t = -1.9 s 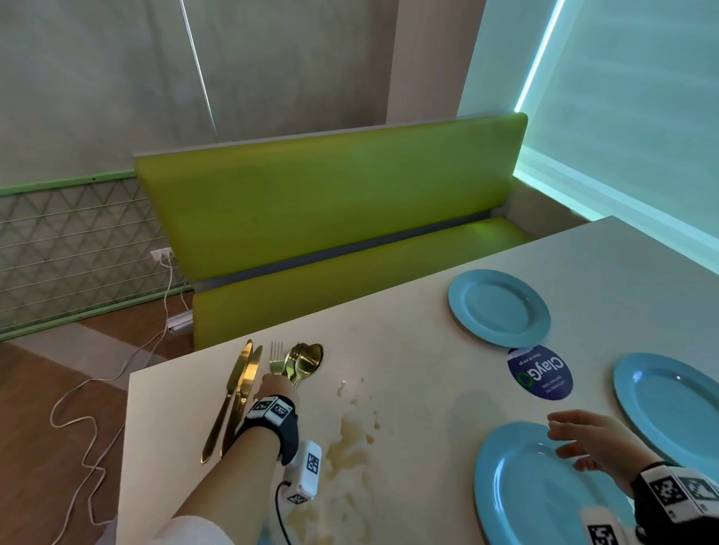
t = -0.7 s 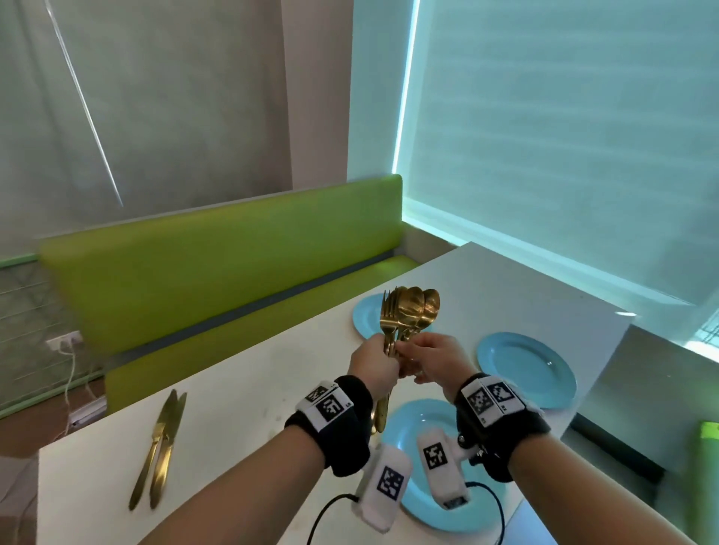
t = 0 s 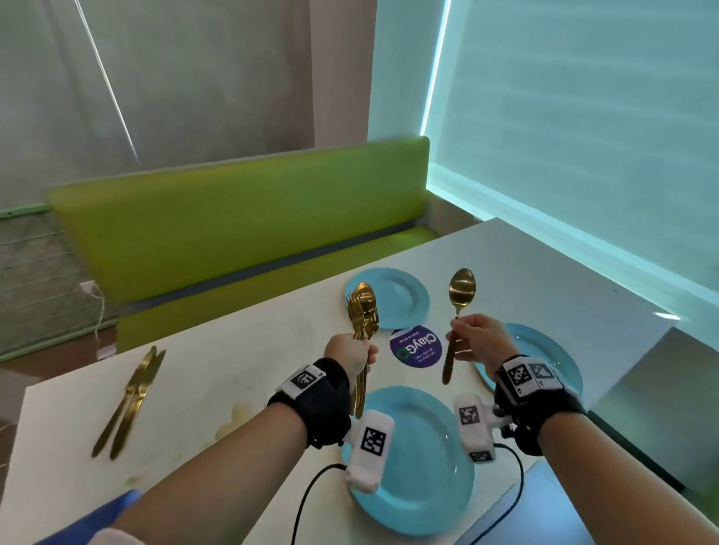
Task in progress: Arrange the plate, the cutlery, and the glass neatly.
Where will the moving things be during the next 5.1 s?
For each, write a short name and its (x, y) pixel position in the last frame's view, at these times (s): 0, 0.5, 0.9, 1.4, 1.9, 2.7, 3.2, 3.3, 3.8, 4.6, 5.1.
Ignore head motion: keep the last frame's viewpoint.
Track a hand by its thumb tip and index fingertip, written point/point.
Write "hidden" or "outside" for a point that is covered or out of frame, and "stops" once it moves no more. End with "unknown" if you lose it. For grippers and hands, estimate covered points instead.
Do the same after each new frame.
gold spoon: (455, 324) (467, 412) (453, 408) (457, 412) stops
gold spoon: hidden hidden hidden hidden (452, 333) (562, 340) stops
gold spoon: hidden hidden hidden hidden hidden hidden hidden hidden hidden (414, 296) (456, 303)
gold fork: (361, 346) (372, 376) (373, 379) (398, 369) (417, 358) (415, 339) (411, 335) (409, 332) (384, 330) (336, 331) (346, 323)
left hand: (362, 340)/(376, 347) (377, 370)/(390, 374) (378, 376)/(390, 377) (413, 373)/(419, 368) (429, 353)/(434, 351) (420, 340)/(428, 334) (417, 331)/(421, 326) (415, 327)/(421, 325) (385, 328)/(391, 327) (339, 326)/(343, 327) (348, 317)/(350, 318)
right hand: (453, 321)/(452, 327) (464, 412)/(471, 412) (454, 412)/(459, 413) (412, 358)/(412, 363) (446, 332)/(448, 337) (556, 341)/(559, 346) (499, 302)/(494, 300) (458, 305)/(453, 303) (390, 321)/(386, 327) (409, 298)/(409, 300) (453, 297)/(453, 299)

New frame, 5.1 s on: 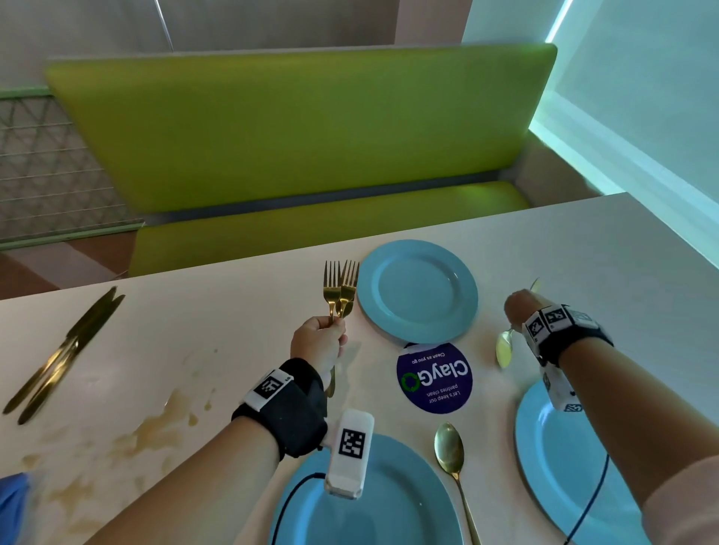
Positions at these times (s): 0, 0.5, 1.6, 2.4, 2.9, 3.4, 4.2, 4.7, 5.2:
gold spoon: (516, 325) (488, 290) (478, 276) stops
gold fork: hidden hidden (360, 330) (486, 433) (500, 468) (499, 457) (509, 469) (517, 459) (517, 459)
gold fork: hidden hidden hidden hidden hidden hidden hidden (366, 393) (317, 489)
gold fork: (334, 326) (337, 319) (343, 328) (350, 389) (362, 415) (364, 409) (363, 412) (331, 461) (125, 529)
left hand: (338, 318)/(343, 319) (343, 314)/(350, 316) (357, 323)/(361, 322) (368, 388)/(368, 387) (377, 414)/(379, 414) (377, 409)/(380, 409) (376, 409)/(379, 412) (349, 463)/(349, 469) (153, 513)/(133, 539)
right hand: (513, 313)/(514, 314) (488, 279)/(476, 281) (374, 342)/(375, 347) (494, 455)/(489, 463) (509, 500)/(510, 496) (530, 481)/(525, 472) (541, 489)/(531, 480) (345, 486)/(337, 498) outside

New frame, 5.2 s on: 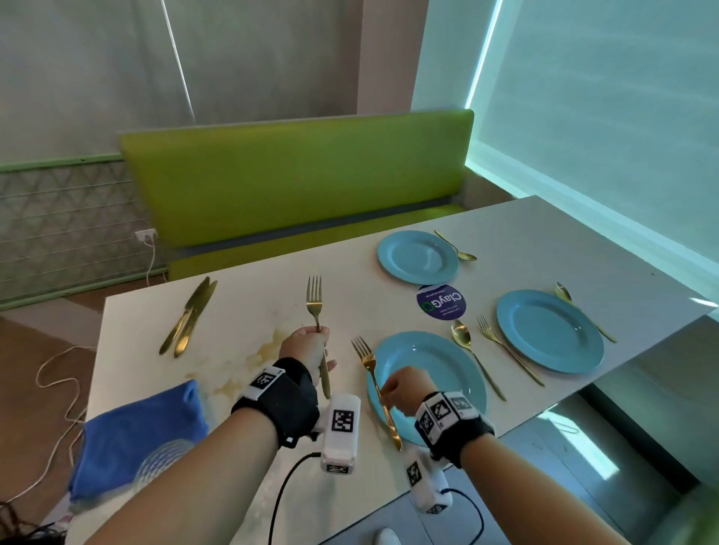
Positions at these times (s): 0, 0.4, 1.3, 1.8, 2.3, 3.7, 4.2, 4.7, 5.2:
gold fork: (377, 391) (369, 414) (366, 436) stops
gold fork: (319, 335) (309, 352) (353, 330) (367, 287) (376, 277) (366, 257) stops
gold knife: (195, 319) (195, 319) (195, 319) (195, 319) (195, 319) (195, 311) (192, 316) (195, 312) (271, 253)
left hand: (329, 330)/(329, 331) (315, 350)/(315, 349) (333, 347)/(328, 330) (309, 260)/(298, 256) (268, 271)/(264, 272) (196, 322)/(181, 324) (188, 328)/(181, 333) (191, 322)/(185, 326) (271, 265)/(274, 261)
right hand: (386, 394)/(382, 397) (380, 416)/(379, 417) (349, 334)/(337, 320) (373, 280)/(374, 282) (377, 272)/(380, 272) (354, 249)/(354, 255) (346, 259)/(345, 265) (329, 270)/(329, 278) (288, 278)/(277, 265)

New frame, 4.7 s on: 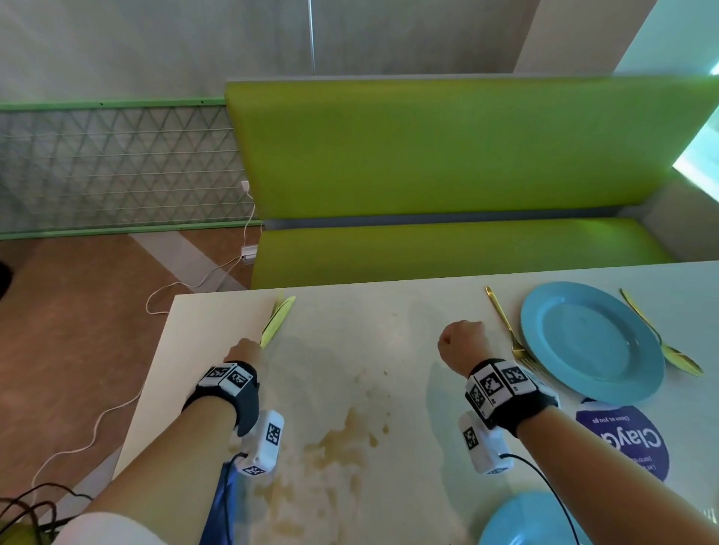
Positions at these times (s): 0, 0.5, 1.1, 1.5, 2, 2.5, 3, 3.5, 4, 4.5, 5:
gold knife: hidden hidden (446, 317) (489, 319) (487, 313) (494, 326) stops
gold knife: hidden hidden hidden hidden hidden hidden (497, 381) outside outside outside outside
gold knife: (262, 345) (372, 311) (367, 304) (370, 312) (380, 321) (395, 335) (519, 467) outside outside outside outside
left hand: (254, 360)/(247, 359) (366, 329)/(372, 327) (367, 313)/(372, 312) (367, 313)/(373, 317) (377, 322)/(380, 325) (389, 330)/(394, 332) (494, 392)/(505, 410) outside outside outside outside
right hand: (446, 340)/(442, 345) (386, 353)/(375, 335) (448, 318)/(443, 317) (497, 329)/(502, 329) (499, 323)/(496, 315) (484, 308)/(481, 303) (491, 385)/(480, 403) outside outside outside outside

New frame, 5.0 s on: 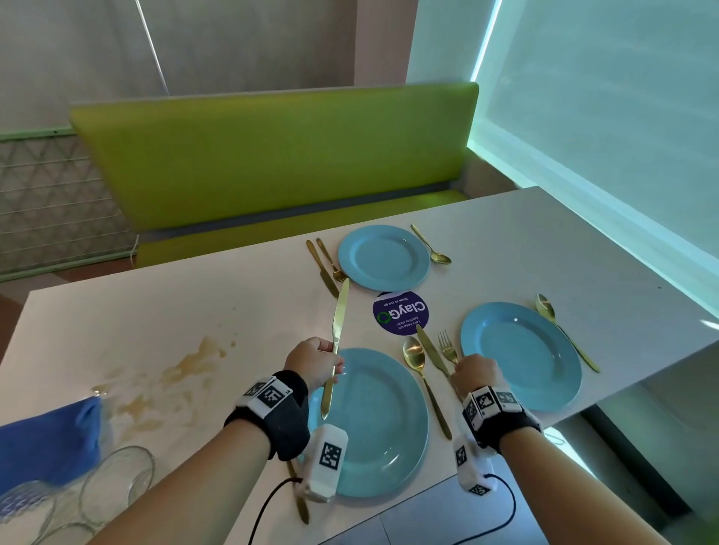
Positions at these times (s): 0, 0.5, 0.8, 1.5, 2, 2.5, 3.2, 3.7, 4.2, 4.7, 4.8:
gold knife: (335, 349) (323, 395) (284, 443) (269, 462) (268, 458) (268, 454) (256, 450) stops
clear drinking glass: (118, 485) (118, 485) (118, 485) (118, 485) (118, 485) (118, 485) (118, 485) (118, 485) (125, 484) (145, 473) (150, 470)
clear textured drinking glass: (22, 514) (22, 514) (22, 514) (22, 514) (22, 514) (22, 514) (22, 514) (22, 514) (29, 518) (32, 510) (36, 499)
left hand: (337, 357)/(340, 353) (328, 405)/(322, 397) (264, 436)/(259, 433) (175, 430)/(170, 428) (174, 422)/(171, 418) (170, 428)/(167, 426) (112, 425)/(106, 422) outside outside/(32, 476) outside/(49, 477) outside/(46, 472)
right hand: (461, 373)/(458, 377) (325, 411)/(321, 410) (285, 459)/(281, 469) (273, 476)/(288, 460) (277, 469)/(287, 460) (282, 462)/(288, 459) (174, 489)/(210, 429) (124, 529)/(170, 434) (121, 523)/(164, 446) (146, 507)/(181, 440) (151, 504)/(185, 439)

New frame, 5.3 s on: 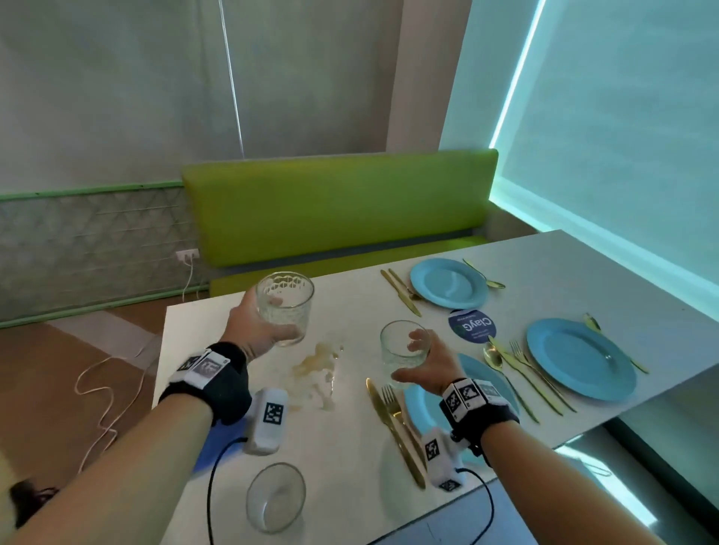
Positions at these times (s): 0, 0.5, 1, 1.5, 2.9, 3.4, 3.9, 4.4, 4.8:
clear drinking glass: (404, 347) (526, 300) (547, 294) (533, 294) stops
clear textured drinking glass: (284, 306) (460, 246) (483, 263) (472, 268) (500, 258) (496, 300) stops
left hand: (304, 332)/(279, 289) (474, 267)/(448, 242) (490, 283)/(472, 260) (483, 287)/(463, 266) (506, 277)/(477, 254) (465, 291)/(440, 278) (464, 292)/(447, 286) (476, 290)/(457, 282) (448, 306)/(439, 295)
right hand: (392, 377)/(407, 340) (508, 312)/(529, 298) (532, 298)/(555, 294) (520, 300)/(541, 293) (505, 267)/(487, 256) (487, 311)/(496, 296) (485, 318)/(497, 300) (501, 322)/(527, 292) (462, 368)/(474, 343)

